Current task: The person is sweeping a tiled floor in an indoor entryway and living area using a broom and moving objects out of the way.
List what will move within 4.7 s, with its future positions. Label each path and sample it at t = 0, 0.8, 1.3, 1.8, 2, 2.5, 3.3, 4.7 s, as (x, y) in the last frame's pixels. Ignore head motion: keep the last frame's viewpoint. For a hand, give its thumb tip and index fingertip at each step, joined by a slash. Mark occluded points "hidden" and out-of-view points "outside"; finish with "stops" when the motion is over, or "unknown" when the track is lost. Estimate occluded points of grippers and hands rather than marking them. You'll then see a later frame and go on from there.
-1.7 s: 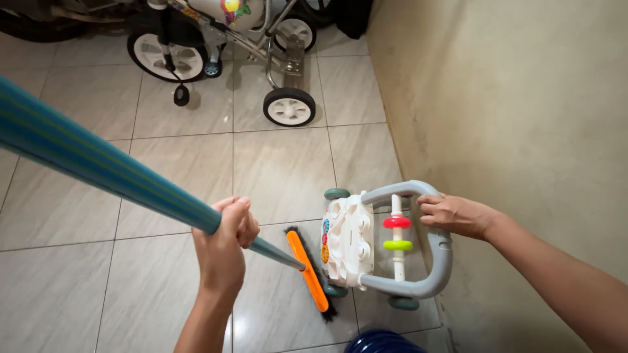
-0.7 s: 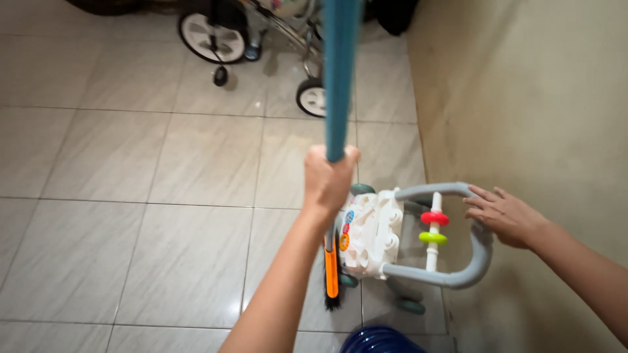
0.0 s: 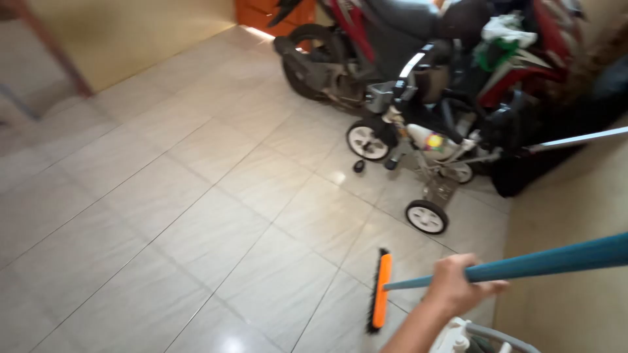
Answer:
broom with blue handle and orange head: (483, 273) outside outside outside outside outside outside hidden
left hand: (504, 289)/(477, 282) outside outside outside outside outside outside outside

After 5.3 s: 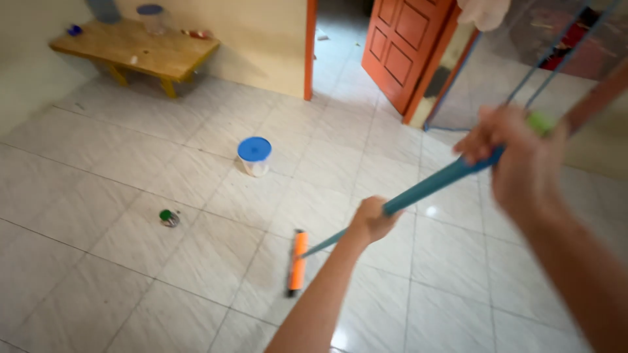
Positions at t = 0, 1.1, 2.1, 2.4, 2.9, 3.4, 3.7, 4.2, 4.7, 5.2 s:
broom with blue handle and orange head: (394, 205) (155, 307) (112, 208) (3, 176) outside outside outside outside outside hidden
small clear jar with green lid: (169, 218) (169, 218) (169, 218) (169, 218) (169, 218) (164, 219) (164, 226) (96, 208) outside hidden
left hand: (400, 211)/(387, 222) (194, 299)/(187, 301) (151, 219)/(145, 222) (26, 169)/(25, 188) outside unknown
right hand: (486, 118)/(487, 147) (193, 282)/(178, 313) (102, 148)/(109, 163) (45, 117)/(53, 109) (157, 214)/(162, 210) (164, 224)/(164, 212) (164, 228)/(162, 220) (95, 211)/(95, 206) outside unknown

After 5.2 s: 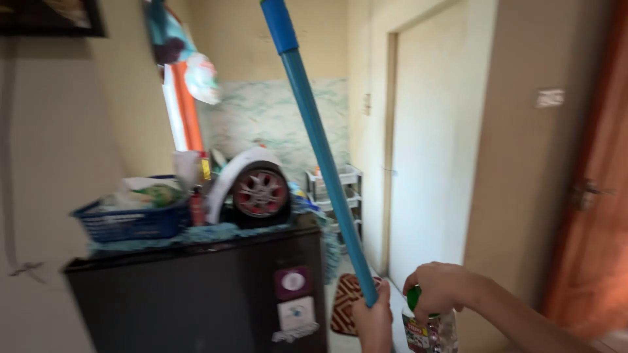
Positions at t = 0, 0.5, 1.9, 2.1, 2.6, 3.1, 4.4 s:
broom with blue handle and orange head: (351, 240) (165, 224) (87, 205) (100, 221) outside outside outside
small clear jar with green lid: (429, 326) (257, 257) hidden (171, 195) (171, 195) hidden hidden
left hand: (386, 280)/(389, 292) (190, 230)/(177, 257) (109, 200)/(95, 225) (121, 214)/(107, 241) outside outside outside
right hand: (424, 324)/(412, 295) (227, 250)/(227, 230) (133, 202)/(153, 191) (150, 153)/(152, 158) (269, 177)/(278, 190) outside outside

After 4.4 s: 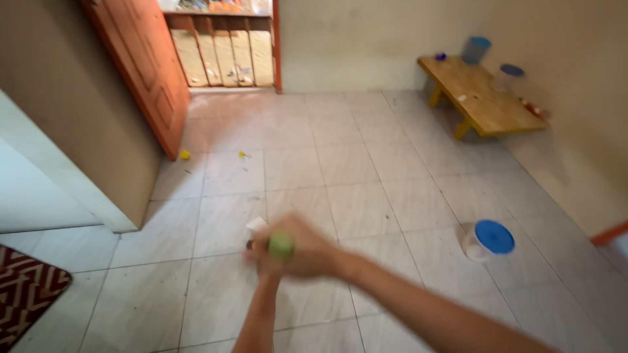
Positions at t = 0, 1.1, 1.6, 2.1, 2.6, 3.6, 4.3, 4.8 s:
broom with blue handle and orange head: (279, 251) outside outside outside outside hidden hidden hidden
left hand: (288, 242)/(290, 245) outside outside outside outside unknown
right hand: (251, 256)/(277, 256) outside outside outside unknown

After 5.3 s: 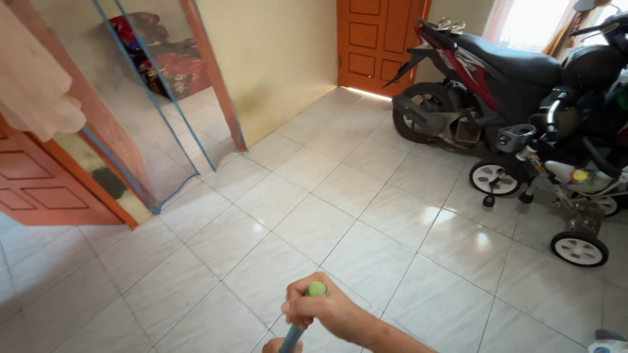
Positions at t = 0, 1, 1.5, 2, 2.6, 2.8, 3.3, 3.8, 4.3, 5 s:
broom with blue handle and orange head: (291, 338) (478, 207) (542, 113) (493, 131) (544, 79) (536, 89) (485, 89) (482, 61) (440, 92) (454, 50)
left hand: (301, 336)/(298, 341) (460, 233)/(451, 238) (532, 132)/(523, 139) (483, 157)/(478, 161) (535, 97)/(529, 99) (523, 110)/(516, 114) (477, 112)/(471, 115) (484, 75)/(480, 80) (435, 111)/(431, 118) (451, 70)/(447, 76)
right hand: (289, 305)/(307, 316) (530, 145)/(545, 159) (584, 52)/(600, 63) (527, 83)/(537, 90) (574, 41)/(570, 48) (568, 47)/(568, 54) (527, 47)/(525, 54) (495, 32)/(497, 38) (464, 52)/(472, 54) (467, 12)/(473, 16)

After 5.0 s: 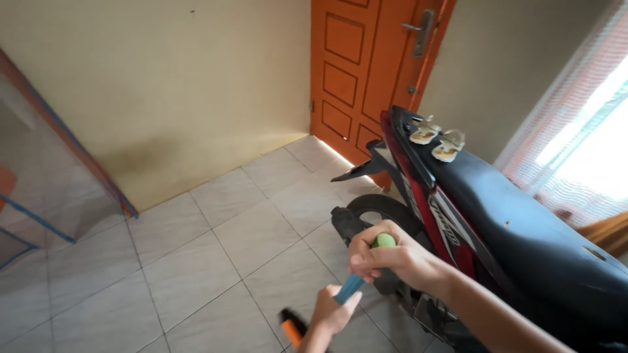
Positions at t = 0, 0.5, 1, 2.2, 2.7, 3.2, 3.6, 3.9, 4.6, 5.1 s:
broom with blue handle and orange head: (343, 294) outside (253, 241) (265, 149) (205, 157) (241, 109) (222, 148) (211, 133) (302, 80) (250, 104)
left hand: (358, 294)/(350, 302) (258, 346)/(253, 342) (290, 240)/(287, 240) (286, 163)/(287, 169) unknown
right hand: (355, 263)/(376, 271) (268, 309)/(267, 319) (222, 228)/(232, 236) (245, 112)/(259, 118) (217, 143)/(223, 149) (220, 67)/(226, 78) (223, 95)/(230, 101) (240, 107)/(245, 115) (294, 36)/(302, 43) (249, 50)/(252, 58)

